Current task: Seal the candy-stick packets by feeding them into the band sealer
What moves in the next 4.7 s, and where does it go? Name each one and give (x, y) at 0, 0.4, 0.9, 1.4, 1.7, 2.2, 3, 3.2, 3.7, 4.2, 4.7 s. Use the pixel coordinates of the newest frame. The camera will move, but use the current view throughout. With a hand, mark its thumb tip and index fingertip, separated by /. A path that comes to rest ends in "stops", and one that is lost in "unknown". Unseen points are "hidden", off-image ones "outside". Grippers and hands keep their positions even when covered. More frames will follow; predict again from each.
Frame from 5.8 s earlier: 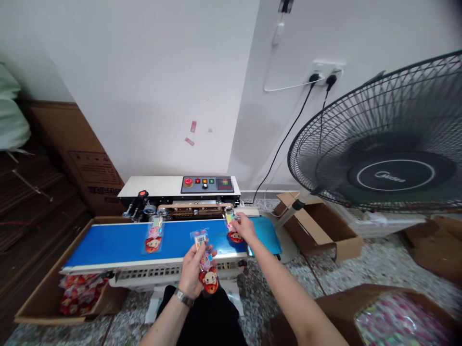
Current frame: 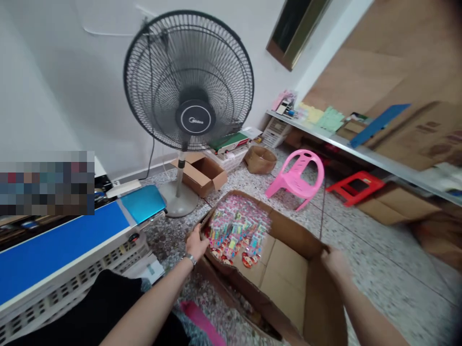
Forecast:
large cardboard box of candy packets: (269, 269) (268, 265) (269, 258) (269, 255) (270, 256) (270, 259) (182, 216) stops
bunch of candy-stick packets: hidden hidden hidden hidden (261, 232) (265, 234) (242, 224) (196, 227) (113, 315) (40, 273) (27, 282)
left hand: (208, 239)/(202, 224) (208, 234)/(202, 222) (210, 233)/(203, 224) (210, 233)/(203, 224) (210, 234)/(203, 224) (210, 233)/(202, 224) (240, 236)/(217, 197) (199, 232)/(166, 200) (111, 330)/(96, 300) (21, 280)/(24, 257) (1, 281)/(7, 266)
right hand: (327, 251)/(323, 248) (262, 241)/(273, 231) (257, 227)/(266, 226) (256, 224)/(261, 223) (263, 226)/(269, 226) (275, 226)/(279, 226) (251, 209)/(251, 200) (202, 220)/(202, 205) (111, 331)/(109, 293) (11, 268)/(21, 238) (30, 274)/(27, 240)

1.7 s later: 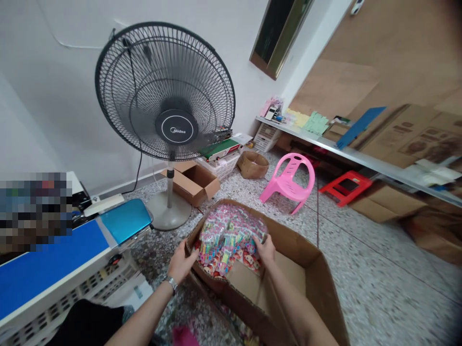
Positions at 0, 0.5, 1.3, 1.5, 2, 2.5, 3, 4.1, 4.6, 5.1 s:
large cardboard box of candy packets: (260, 271) (260, 274) (162, 235) stops
bunch of candy-stick packets: (253, 242) (257, 243) (227, 239) (176, 247) outside outside outside outside outside outside
candy-stick packet: hidden hidden hidden hidden hidden hidden hidden (92, 230) outside outside
left hand: (197, 250)/(190, 239) (197, 249)/(189, 238) (224, 252)/(199, 211) (178, 253)/(142, 218) outside outside outside outside outside outside
right hand: (254, 235)/(261, 235) (266, 235)/(271, 234) (236, 221)/(236, 211) (180, 238)/(183, 221) outside/(70, 338) outside outside (100, 215)/(101, 217) (6, 287)/(14, 272) (87, 219)/(91, 219)

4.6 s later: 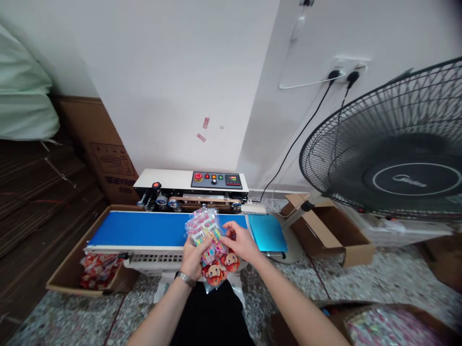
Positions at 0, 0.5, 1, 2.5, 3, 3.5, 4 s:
candy-stick packet: (213, 225) (166, 225) (166, 225) hidden hidden hidden hidden
candy-stick packet: hidden (250, 228) (229, 225) hidden hidden hidden hidden
candy-stick packet: hidden hidden hidden (226, 237) (147, 224) hidden hidden
candy-stick packet: hidden hidden hidden hidden (245, 224) (209, 224) (160, 224)
right hand: (224, 238)/(224, 230) (254, 217)/(254, 218) (232, 218)/(232, 214) (232, 224)/(229, 226) (250, 214)/(248, 215) (225, 226)/(222, 229) (256, 215)/(253, 218)

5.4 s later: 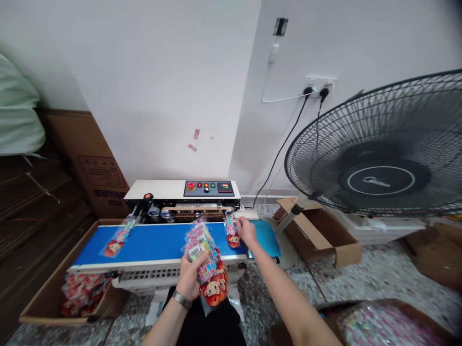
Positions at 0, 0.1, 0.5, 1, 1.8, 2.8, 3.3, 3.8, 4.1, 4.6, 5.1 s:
candy-stick packet: (232, 232) (225, 233) (188, 234) (188, 234) hidden hidden hidden hidden hidden hidden hidden
candy-stick packet: hidden hidden hidden (244, 231) (190, 234) (190, 234) hidden hidden hidden hidden hidden
candy-stick packet: hidden hidden hidden hidden hidden (239, 232) (199, 230) (199, 230) (199, 230) hidden hidden
candy-stick packet: hidden hidden hidden hidden hidden hidden hidden (241, 232) (216, 231) stops
candy-stick packet: hidden hidden hidden hidden hidden hidden hidden hidden hidden (246, 234) (213, 228)
right hand: (239, 221)/(237, 221) (230, 222)/(228, 219) (223, 231)/(219, 231) (252, 221)/(249, 223) (220, 235)/(217, 237) (242, 220)/(240, 221) (225, 231)/(221, 231) (246, 220)/(244, 222) (219, 232)/(219, 231) (250, 221)/(248, 224) (217, 235)/(214, 232)

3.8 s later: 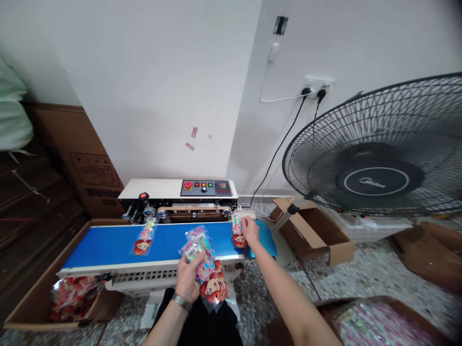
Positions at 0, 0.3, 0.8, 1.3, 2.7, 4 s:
candy-stick packet: (238, 232) (213, 231) (213, 231) (213, 231) hidden hidden
candy-stick packet: hidden hidden (243, 233) (210, 228) hidden hidden
left hand: (204, 252)/(198, 247) (206, 250)/(201, 243) (205, 251)/(199, 245) (208, 248)/(203, 241) (211, 246)/(206, 241) (205, 246)/(202, 245)
right hand: (244, 219)/(241, 221) (217, 232)/(216, 231) (247, 220)/(245, 224) (215, 235)/(212, 232) (218, 239)/(219, 243) (243, 221)/(243, 222)

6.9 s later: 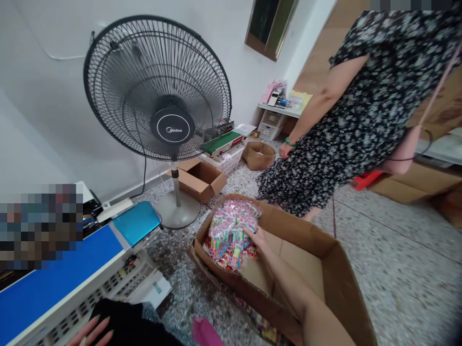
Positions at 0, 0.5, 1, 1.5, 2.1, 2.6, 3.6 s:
bunch of candy-stick packets: (245, 231) (250, 227) (253, 203) (132, 291) (43, 324) (30, 318) (14, 320)
right hand: (245, 228)/(249, 225) (254, 220)/(255, 219) (257, 196)/(257, 193) (120, 272)/(128, 256) (62, 278)/(65, 280) (43, 277)/(53, 274) (84, 233)/(85, 228)

